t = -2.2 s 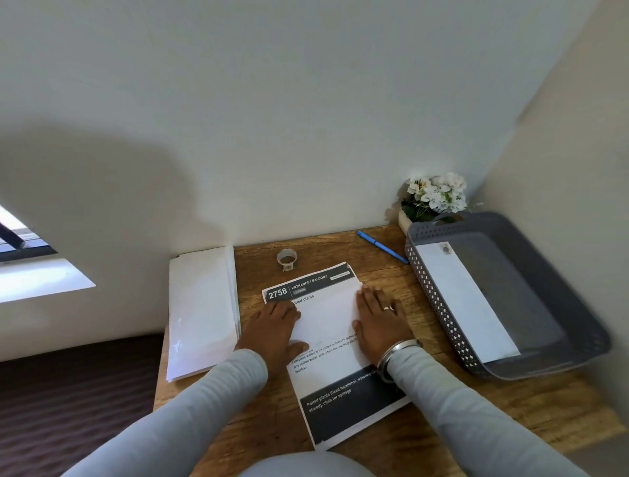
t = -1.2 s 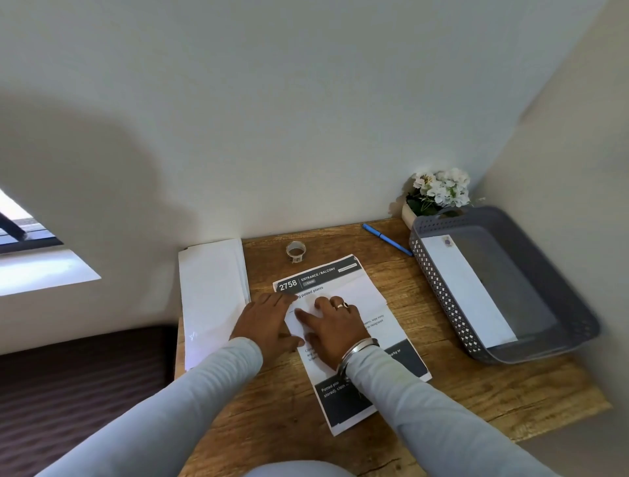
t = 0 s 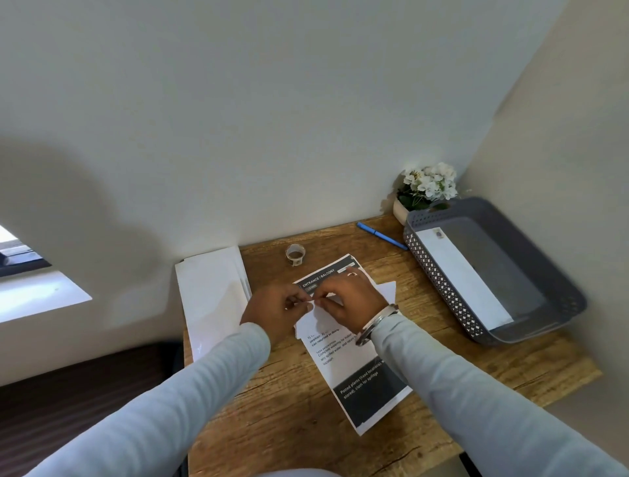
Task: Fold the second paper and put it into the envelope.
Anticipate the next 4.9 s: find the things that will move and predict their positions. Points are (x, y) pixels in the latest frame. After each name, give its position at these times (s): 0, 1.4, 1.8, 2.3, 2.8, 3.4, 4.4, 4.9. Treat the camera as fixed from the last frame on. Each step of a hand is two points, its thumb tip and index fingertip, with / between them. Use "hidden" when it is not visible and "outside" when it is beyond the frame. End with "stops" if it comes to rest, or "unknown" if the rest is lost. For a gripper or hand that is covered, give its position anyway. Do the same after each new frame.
folded white paper: (339, 312) (294, 311) (302, 295) (324, 302) (318, 302) (319, 295) (346, 276) (323, 293)
left hand: (310, 305)/(312, 302) (292, 292)/(294, 293) (292, 275)/(294, 281) (304, 264)/(306, 263) (284, 265)/(284, 267) (271, 281)/(267, 270) (321, 265)/(314, 247) (277, 273)/(276, 272)
right hand: (318, 299)/(314, 298) (342, 263)/(340, 268) (328, 278)/(332, 274) (312, 266)/(315, 278) (331, 282)/(331, 293) (353, 267)/(351, 270) (341, 254)/(344, 259) (329, 280)/(328, 284)

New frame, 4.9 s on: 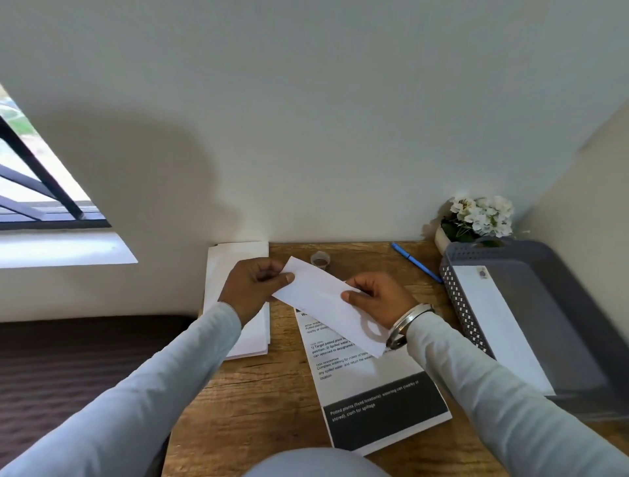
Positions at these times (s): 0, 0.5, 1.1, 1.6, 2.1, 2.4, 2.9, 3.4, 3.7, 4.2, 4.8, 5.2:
folded white paper: (332, 306) (332, 314) (327, 320) (350, 320) (355, 324) (354, 324) (356, 328) (352, 327) (354, 326) (362, 323) (368, 324) (371, 326)
white envelope: (233, 293) (233, 293) (233, 295) (251, 289) (252, 289) (252, 289) (253, 289) (252, 289) (251, 290) (250, 295) (254, 294) (256, 297)
left hand: (291, 275)/(290, 274) (255, 342)/(255, 319) (239, 354)/(240, 343) (274, 307)/(287, 308) (286, 319)/(295, 302) (286, 321)/(291, 304) (282, 318)/(287, 303) (288, 321)/(289, 305) (284, 319)/(289, 296) (296, 312)/(296, 308) (314, 316)/(315, 309) (321, 310)/(321, 298)
right hand: (342, 294)/(340, 297) (344, 300)/(337, 293) (340, 308)/(334, 304) (364, 308)/(357, 302) (368, 312)/(362, 305) (369, 313)/(363, 305) (369, 316)/(363, 309) (366, 314)/(359, 307) (367, 314)/(361, 308) (376, 308)/(371, 304) (381, 307)/(378, 299) (384, 308)/(379, 296)

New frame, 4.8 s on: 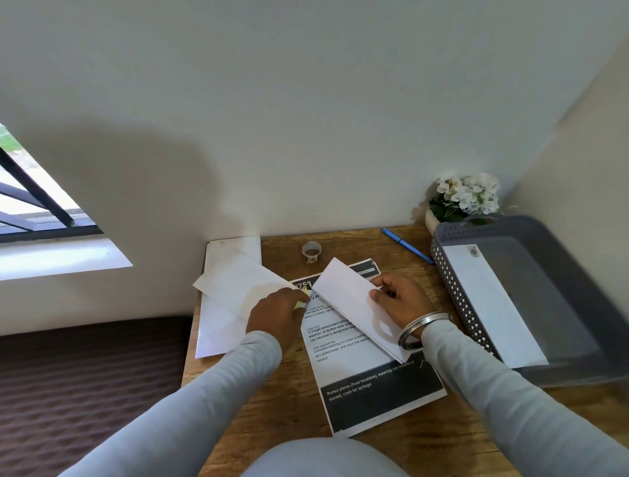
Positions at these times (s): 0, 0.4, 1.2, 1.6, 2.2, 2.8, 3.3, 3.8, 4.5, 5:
folded white paper: (361, 308) (364, 310) (363, 321) (361, 324) (359, 332) (356, 335) (342, 326) (345, 323) (344, 311) (339, 297)
white envelope: (247, 287) (249, 290) (251, 290) (251, 292) (256, 290) (260, 290) (255, 293) (272, 292) (284, 285) (284, 282)
left hand: (307, 304)/(308, 297) (313, 298)/(313, 286) (311, 309)/(314, 283) (311, 310)/(319, 292) (317, 310)/(319, 291) (317, 317)/(322, 297) (317, 321)/(319, 299) (322, 319)/(327, 295) (326, 317)/(334, 292) (326, 312)/(333, 291)
right hand: (372, 291)/(369, 283) (376, 291)/(370, 280) (374, 303)/(367, 295) (371, 307)/(363, 299) (361, 311)/(350, 305) (357, 309)/(350, 306) (343, 304)/(343, 295) (351, 305)/(352, 295) (352, 303)/(357, 288) (344, 304)/(349, 287)

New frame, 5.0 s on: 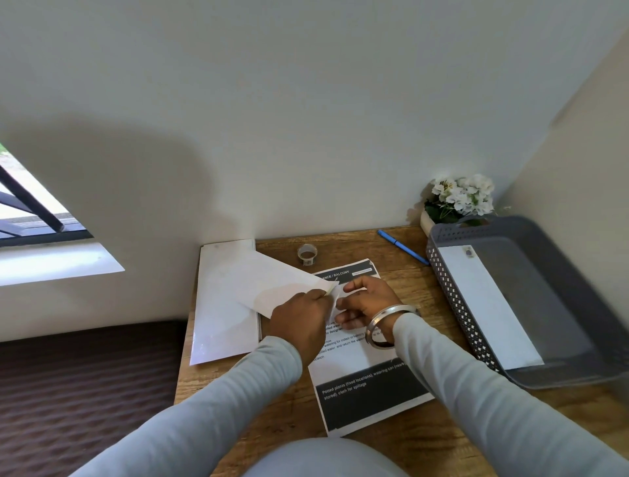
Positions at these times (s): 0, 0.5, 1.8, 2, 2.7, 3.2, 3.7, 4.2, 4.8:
white envelope: (279, 286) (283, 286) (276, 288) (275, 292) (290, 292) (317, 280) (327, 229) (328, 253) (322, 261)
left hand: (322, 316)/(329, 295) (327, 312)/(335, 287) (337, 305)/(331, 265) (338, 306)/(332, 264) (326, 293)/(325, 256) (325, 250)/(329, 224) (300, 190)/(303, 193) (309, 237)/(314, 219) (304, 220)/(297, 210)
right hand: (340, 307)/(345, 290) (334, 304)/(338, 293) (335, 309)/(332, 308) (333, 307)/(331, 308) (344, 292)/(338, 281) (355, 252)/(346, 245) (359, 209)/(358, 195) (352, 237)/(352, 222) (357, 225)/(366, 214)

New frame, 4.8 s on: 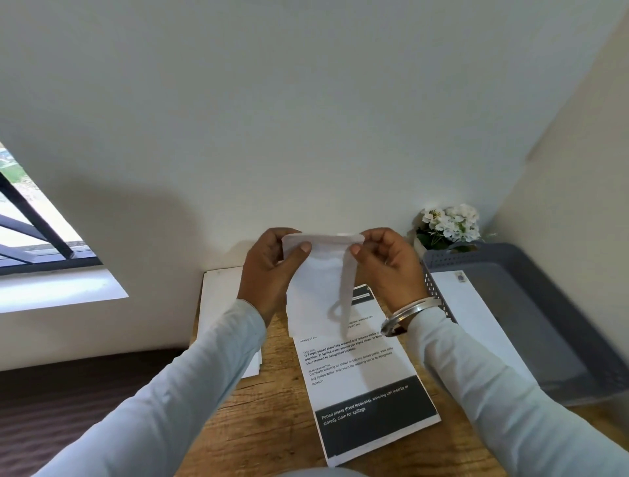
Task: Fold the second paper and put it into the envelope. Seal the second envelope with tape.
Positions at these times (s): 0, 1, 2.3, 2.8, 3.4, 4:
white envelope: (320, 284) (341, 300) (367, 382) stops
left hand: (304, 247)/(298, 237) (290, 249)/(290, 244) (301, 381)/(310, 348) (301, 383)/(309, 351) (313, 352)/(321, 323) (296, 382)/(304, 347)
right hand: (352, 251)/(361, 241) (355, 263)/(357, 256) (332, 363)/(319, 339) (331, 344)/(317, 323) (352, 332)/(336, 308) (349, 340)/(332, 316)

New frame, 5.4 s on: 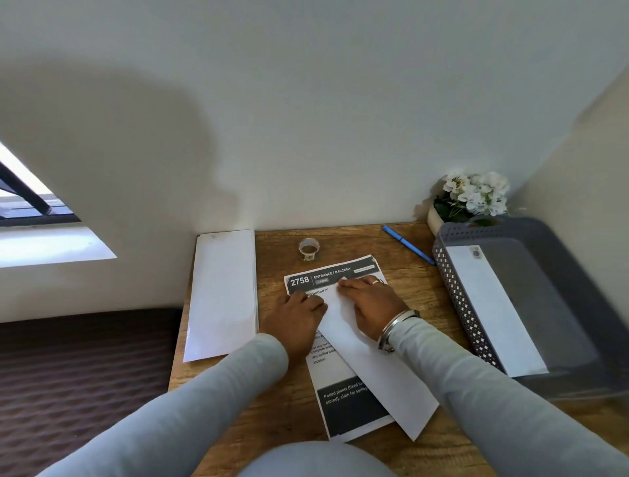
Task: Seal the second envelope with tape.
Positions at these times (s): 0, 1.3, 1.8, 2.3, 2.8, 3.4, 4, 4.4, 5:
small tape roll: (309, 248) (309, 248) (309, 248) (309, 248) (309, 248) (309, 248) (310, 247) (306, 252) (312, 267)
left hand: (315, 329)/(323, 299) (321, 323)/(330, 292) (297, 363)/(308, 325) (297, 364)/(306, 325) (317, 330)/(327, 299) (309, 342)/(318, 309) (291, 267)/(303, 242) (309, 256)/(308, 248) (315, 280)/(318, 268)
right hand: (356, 305)/(337, 281) (354, 305)/(337, 281) (339, 319)/(324, 291) (339, 332)/(319, 305) (359, 318)/(339, 292) (352, 307)/(330, 281) (346, 281)/(334, 272) (332, 274)/(329, 262) (323, 275)/(323, 266)

